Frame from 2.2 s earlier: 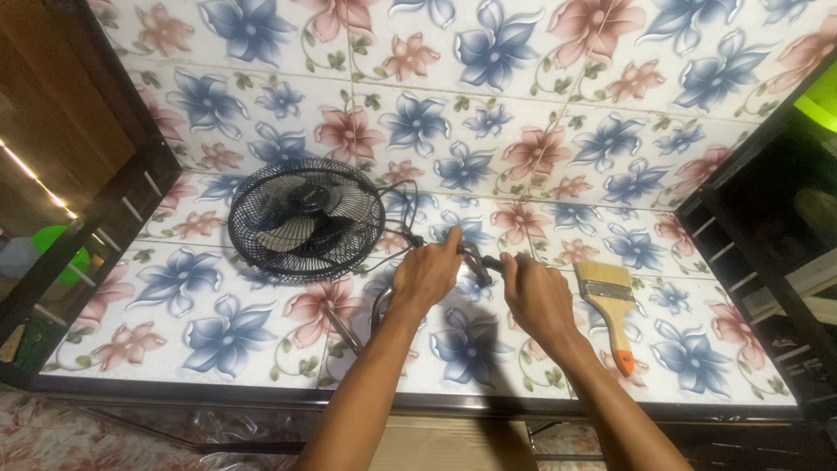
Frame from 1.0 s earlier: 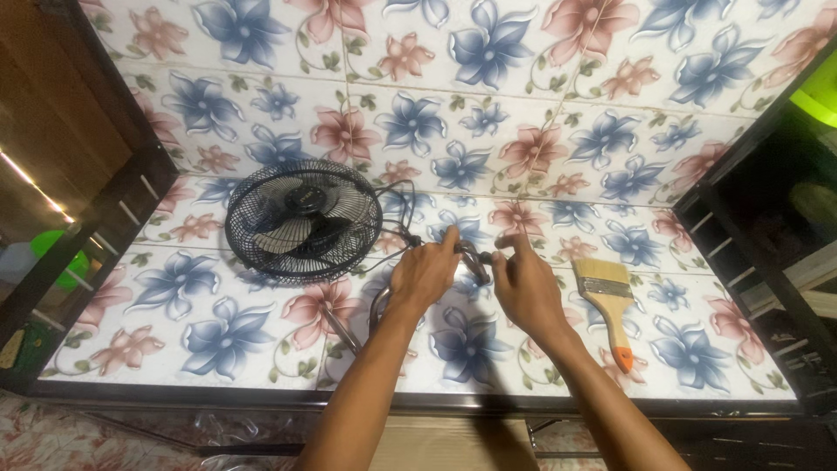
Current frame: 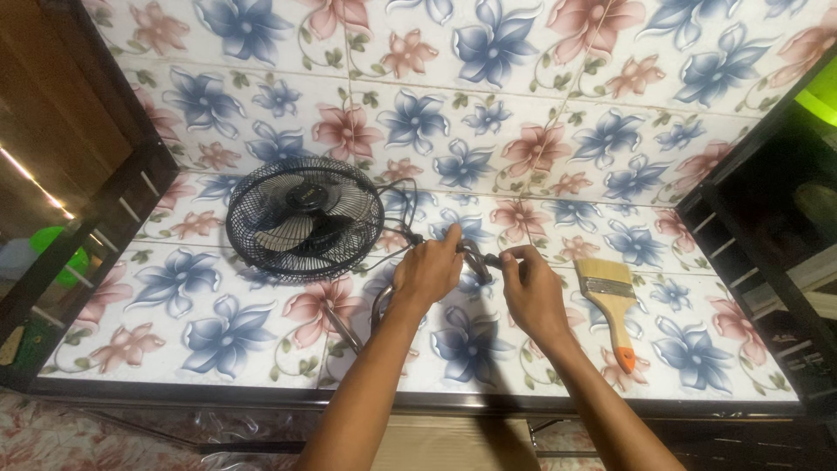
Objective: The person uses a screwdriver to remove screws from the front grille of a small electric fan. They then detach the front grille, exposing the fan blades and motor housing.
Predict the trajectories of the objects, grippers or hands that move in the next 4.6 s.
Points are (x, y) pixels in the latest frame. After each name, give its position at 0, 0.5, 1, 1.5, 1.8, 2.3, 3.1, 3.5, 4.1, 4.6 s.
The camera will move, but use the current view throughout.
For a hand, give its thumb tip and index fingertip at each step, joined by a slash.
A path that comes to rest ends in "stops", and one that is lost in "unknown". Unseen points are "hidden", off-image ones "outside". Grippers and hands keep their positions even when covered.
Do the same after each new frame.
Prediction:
right hand: (507, 255)/(507, 260) (500, 255)/(508, 275) (498, 252)/(507, 253) (500, 256)/(502, 267) (505, 253)/(503, 267) (489, 261)/(496, 261) (490, 268)/(508, 258) (488, 265)/(505, 270) stops

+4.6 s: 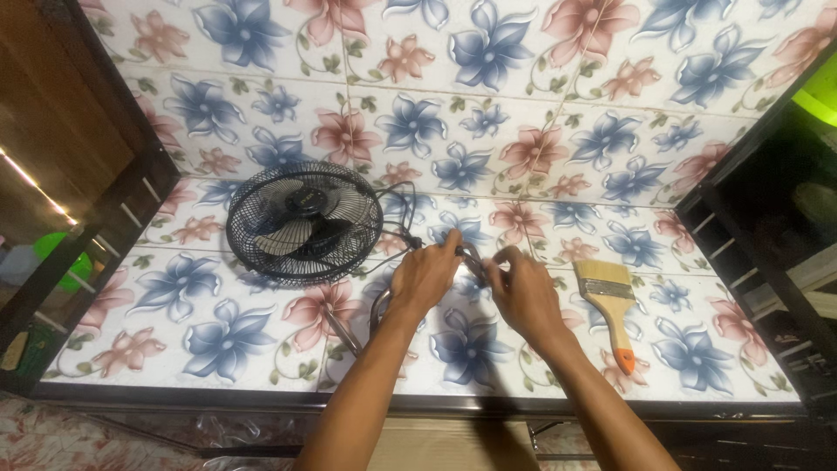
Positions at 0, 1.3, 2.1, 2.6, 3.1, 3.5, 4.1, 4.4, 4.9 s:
black-handled screwdriver: (494, 268) (488, 264) (486, 263) (489, 265) (485, 265) (479, 265) (483, 265) (476, 258) (477, 256)
right hand: (485, 262)/(497, 266) (473, 263)/(492, 251) (491, 253)/(502, 284) (472, 270)/(491, 257) (483, 266)/(503, 287) (474, 272)/(489, 270) (479, 266)/(501, 286) (475, 267)/(484, 261) (479, 255)/(500, 277)

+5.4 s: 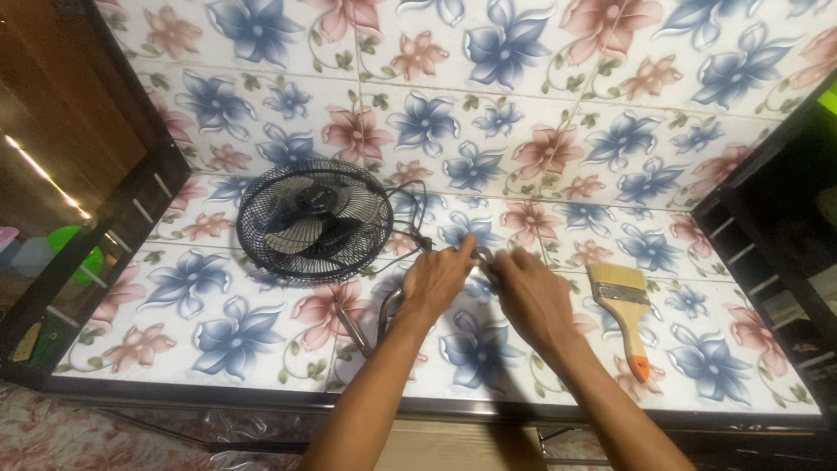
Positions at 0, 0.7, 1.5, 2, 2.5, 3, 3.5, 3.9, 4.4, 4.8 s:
bent metal fan stand: (398, 292) (395, 291) (415, 263) (415, 263) (415, 263) (427, 262) (487, 218) (593, 211) (604, 210) (600, 213)
black-handled screwdriver: (488, 259) (515, 282) (518, 340) (530, 351) (526, 345) (519, 342) (520, 339) (523, 342) (530, 356) hidden
left hand: (477, 260)/(463, 248) (481, 260)/(466, 243) (516, 261)/(512, 257) (567, 308)/(568, 305) (560, 289)/(562, 277) (445, 266)/(440, 256) (513, 218)/(503, 216) (601, 215)/(592, 211) (631, 214)/(623, 212) (625, 219)/(616, 219)
right hand: (489, 274)/(503, 270) (510, 286)/(521, 288) (516, 349)/(524, 340) (521, 349)/(527, 339) (520, 348)/(525, 342) (516, 349)/(521, 343) (518, 349)/(523, 343) (520, 350)/(526, 344) (519, 355)/(527, 346) (518, 357)/(530, 352)

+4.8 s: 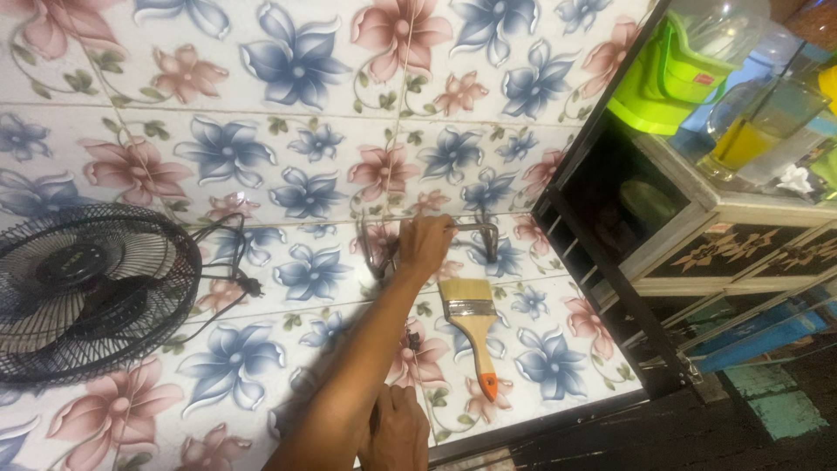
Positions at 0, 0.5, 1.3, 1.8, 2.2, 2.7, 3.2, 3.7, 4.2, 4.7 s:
small black electric fan: (86, 292) (86, 292) (86, 292) (86, 292) (78, 290) (84, 299) (133, 324) (113, 333) (169, 318) (228, 324)
bent metal fan stand: (434, 229) (434, 274) (371, 300) stops
black-handled screwdriver: hidden hidden (379, 364) (387, 351) (399, 348) (401, 351) (398, 351) (401, 349) (399, 351) (398, 357)
left hand: (458, 231)/(452, 231) (437, 278)/(439, 276) (228, 355)/(238, 336) (102, 402)/(62, 395) (26, 328)/(61, 338) (35, 348)/(50, 364) (139, 381)/(175, 366) (65, 329)/(27, 322) (163, 322)/(79, 278) (222, 335)/(171, 278)
right hand: (359, 406)/(371, 397) (352, 412)/(368, 396) (370, 382)/(385, 372) (384, 364)/(397, 359) (394, 369)/(412, 360) (395, 369)/(412, 359) (393, 373)/(412, 360) (395, 371)/(413, 359) (392, 373)/(409, 359) (392, 376)/(407, 364)

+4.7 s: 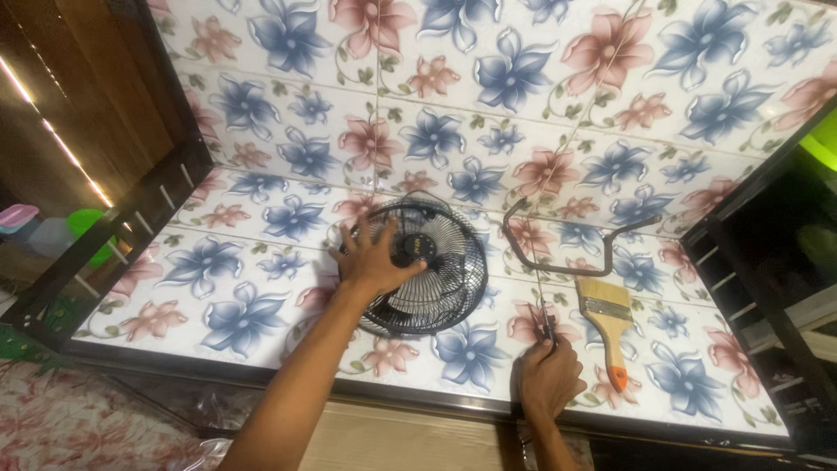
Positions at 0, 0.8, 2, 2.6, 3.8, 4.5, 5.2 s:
small black electric fan: (415, 266) (433, 265) (434, 260) (433, 262) (432, 262) (434, 260) (437, 249)
black-handled screwdriver: (548, 327) (539, 343) (485, 333) (483, 334) (485, 341) (487, 343) (495, 318)
left hand: (424, 268)/(392, 219) (476, 279)/(459, 241) (482, 296)/(460, 243) (482, 291)/(458, 241) (482, 287)/(455, 238) (485, 284)/(457, 237) (487, 267)/(458, 226)
right hand: (542, 341)/(553, 337) (525, 336)/(531, 351) (470, 340)/(494, 337) (469, 337)/(493, 338) (470, 339)/(494, 349) (471, 341)/(495, 356) (485, 321)/(501, 328)

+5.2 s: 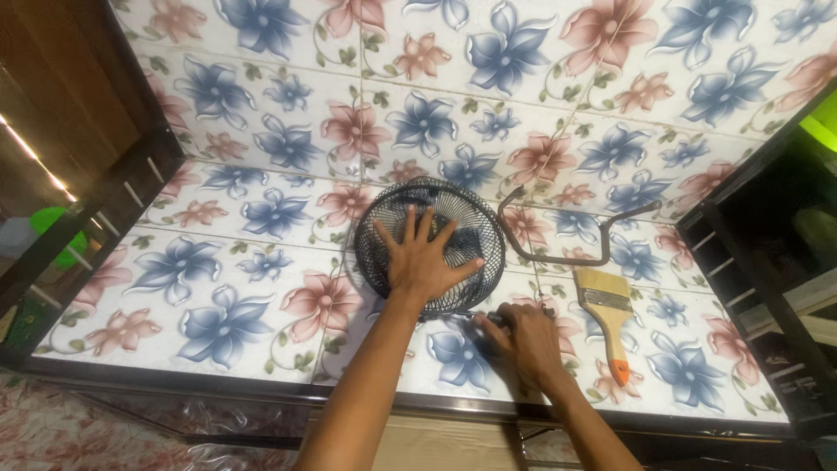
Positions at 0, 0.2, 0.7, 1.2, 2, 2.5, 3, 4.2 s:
black-handled screwdriver: (492, 317) (492, 313) (490, 316) (486, 314) (486, 307) (476, 304) (478, 309) (476, 314)
left hand: (483, 266)/(451, 222) (483, 260)/(451, 216) (485, 256)/(452, 215) (483, 251)/(449, 211) stops
right hand: (481, 321)/(497, 327) (480, 317)/(500, 321) (476, 315)/(494, 325) (475, 313)/(488, 325) (471, 304)/(478, 302) (472, 310)/(477, 303) (468, 311)/(472, 307) (467, 309)/(473, 318)

